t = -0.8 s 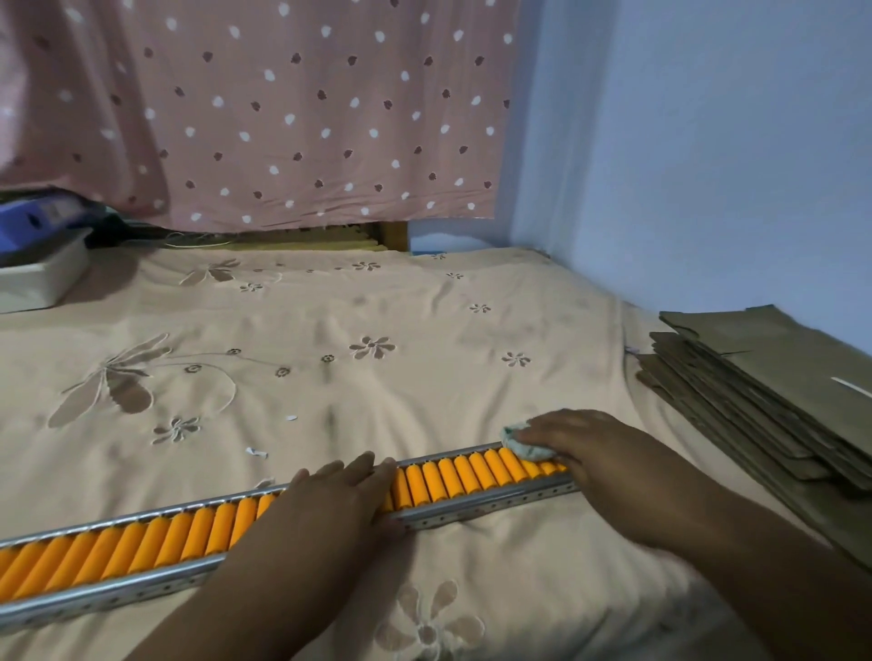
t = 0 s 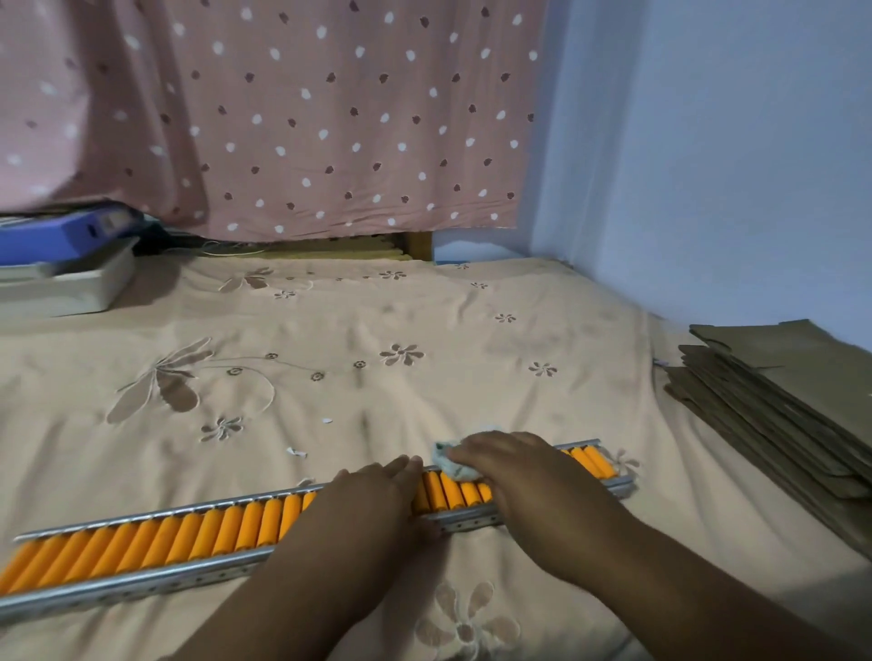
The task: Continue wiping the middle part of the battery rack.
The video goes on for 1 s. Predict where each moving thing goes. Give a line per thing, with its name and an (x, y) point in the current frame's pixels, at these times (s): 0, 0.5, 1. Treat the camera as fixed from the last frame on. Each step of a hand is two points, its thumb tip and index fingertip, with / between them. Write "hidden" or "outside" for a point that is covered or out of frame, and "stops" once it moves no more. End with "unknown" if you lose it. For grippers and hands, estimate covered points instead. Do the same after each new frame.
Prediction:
light blue wiping cloth: (461, 458) (517, 508) (405, 383)
left hand: (441, 511)/(428, 441) (436, 511)/(420, 456) (400, 516)/(413, 460)
right hand: (502, 489)/(444, 447) (526, 527)/(494, 472) (409, 397)/(399, 373)

